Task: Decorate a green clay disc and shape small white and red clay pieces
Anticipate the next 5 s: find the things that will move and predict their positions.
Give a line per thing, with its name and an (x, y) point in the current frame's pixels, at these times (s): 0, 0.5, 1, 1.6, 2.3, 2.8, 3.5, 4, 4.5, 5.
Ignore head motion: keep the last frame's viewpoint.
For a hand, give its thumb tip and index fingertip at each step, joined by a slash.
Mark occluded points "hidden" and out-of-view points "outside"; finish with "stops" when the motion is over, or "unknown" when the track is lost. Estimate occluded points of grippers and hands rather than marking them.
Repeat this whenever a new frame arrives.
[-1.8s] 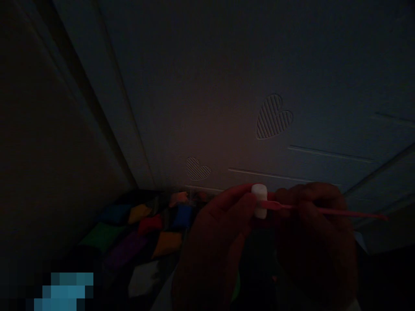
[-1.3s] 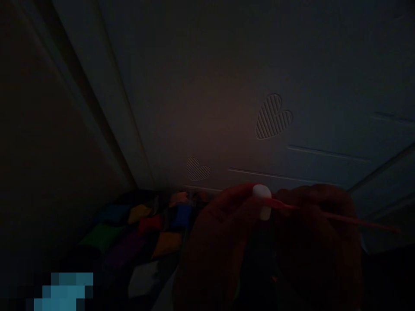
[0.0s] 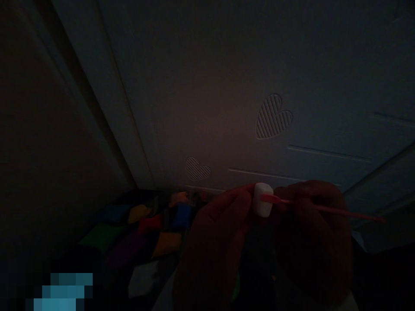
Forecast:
small white clay piece: (263, 200) (264, 201) (263, 199) (262, 198) (260, 196) (259, 194) (257, 191) (256, 195) stops
right hand: (293, 196)/(303, 194) (293, 200)/(302, 199) (293, 198)/(302, 197) (299, 202)/(308, 203) (297, 204)/(303, 202) (297, 208)/(306, 205) (295, 208)/(307, 207) (296, 208)/(309, 206) (296, 206)/(305, 203) (294, 208)/(305, 205)

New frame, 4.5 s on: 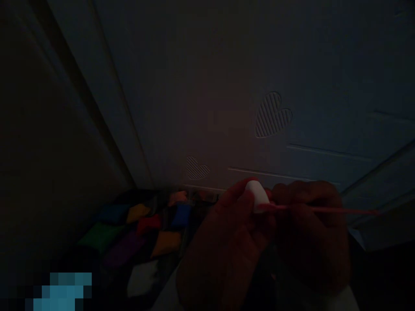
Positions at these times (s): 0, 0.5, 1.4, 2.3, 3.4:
pink plastic sculpting tool: (318, 209) (316, 209) (314, 211) (317, 210) (329, 219)
left hand: (248, 192)/(248, 183) (248, 192)/(249, 185) (243, 189)/(245, 179) (252, 188)/(258, 184) (260, 192)/(256, 180)
right hand: (294, 207)/(303, 203) (292, 209)/(303, 205) (300, 208)/(308, 207) (297, 203)/(303, 199) (300, 206)/(317, 213)

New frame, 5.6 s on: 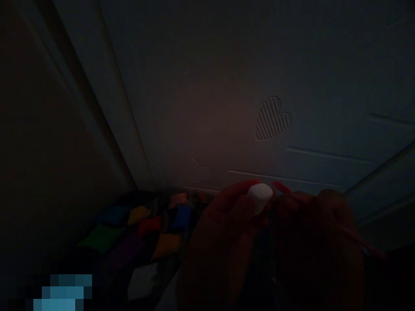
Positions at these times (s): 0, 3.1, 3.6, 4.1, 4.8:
small white clay piece: (260, 196) (260, 199) (254, 193) (245, 190) (251, 202)
pink plastic sculpting tool: hidden (331, 212) (279, 188) (291, 193) (312, 201)
left hand: (256, 193)/(261, 187) (251, 186)/(257, 182) (243, 190)/(250, 180) (236, 186)/(246, 182) (247, 193)/(249, 184)

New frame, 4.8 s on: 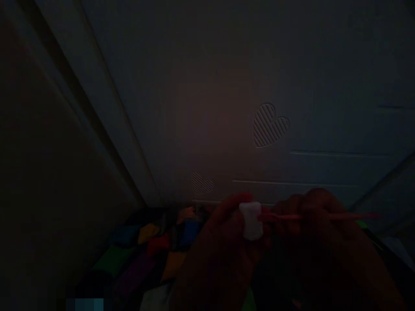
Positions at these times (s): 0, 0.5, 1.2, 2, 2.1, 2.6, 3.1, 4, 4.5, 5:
small white clay piece: (252, 220) (267, 241) (268, 234) (267, 232) (268, 233) (272, 232) (275, 236) (271, 232) (267, 232) (248, 210)
pink plastic sculpting tool: (318, 217) (320, 213) (313, 213) (313, 214) (310, 211) (315, 211) (315, 219) (313, 221) (306, 215) (311, 208)
left hand: (246, 209)/(247, 200) (262, 233)/(261, 211) (263, 223)/(266, 214) (263, 225)/(269, 216) (265, 224)/(273, 217) (267, 226)/(270, 212) (276, 230)/(268, 213) (272, 224)/(266, 214) (264, 220)/(261, 209) (237, 199)/(246, 202)
right hand: (291, 224)/(303, 224) (315, 200)/(318, 224) (312, 202)/(314, 224) (314, 206)/(318, 225) (316, 201)/(317, 224) (317, 198)/(316, 219) (314, 203)/(318, 225) (313, 207)/(314, 230) (303, 201)/(309, 223) (309, 194)/(313, 217)

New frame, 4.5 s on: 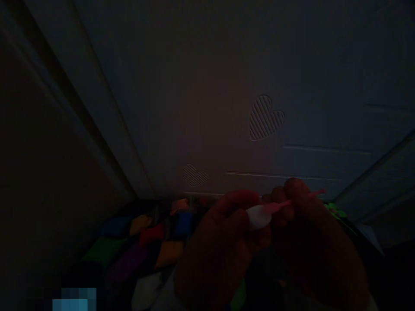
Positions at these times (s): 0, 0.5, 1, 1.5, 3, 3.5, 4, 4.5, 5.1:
small white clay piece: (259, 217) (241, 199) (245, 203) (247, 206) (252, 214) (252, 215) stops
pink plastic sculpting tool: (295, 201) (300, 195) (288, 195) (286, 194) (300, 201) (304, 203) (306, 203) (301, 201) (300, 201)
left hand: (256, 207)/(254, 196) (231, 189)/(239, 190) (235, 192)/(248, 195) (237, 193)/(247, 193) (245, 203)/(248, 194) (249, 204)/(250, 193) (250, 208)/(252, 197) (248, 206)/(250, 196) (248, 204)/(251, 194)
right hand: (293, 189)/(297, 208) (298, 183)/(301, 203) (277, 188)/(282, 199) (274, 187)/(279, 196) (288, 198)/(290, 206) (289, 202)/(292, 208) (293, 203)/(297, 212) (292, 198)/(295, 207) (290, 197)/(294, 206)

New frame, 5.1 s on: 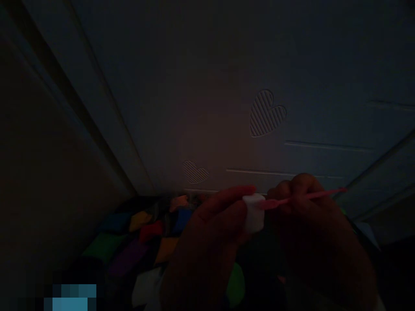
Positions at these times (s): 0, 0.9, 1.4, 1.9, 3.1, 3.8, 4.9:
small white clay piece: (254, 213) (255, 213) (251, 212) (246, 211) (247, 196) (262, 194) (269, 203)
pink plastic sculpting tool: (303, 197) (302, 197) (306, 199) (315, 197) (337, 227) (313, 230) (315, 235)
left hand: (249, 200)/(252, 191) (248, 202)/(252, 193) (243, 195)/(248, 183) (244, 201)/(247, 187) (239, 194)/(236, 181) (231, 196)/(243, 185) (236, 217)/(254, 195)
right hand: (293, 193)/(297, 202) (286, 196)/(296, 203) (288, 196)/(299, 205) (292, 189)/(302, 205) (281, 206)/(291, 190) (260, 211)/(280, 185) (255, 219)/(284, 196)

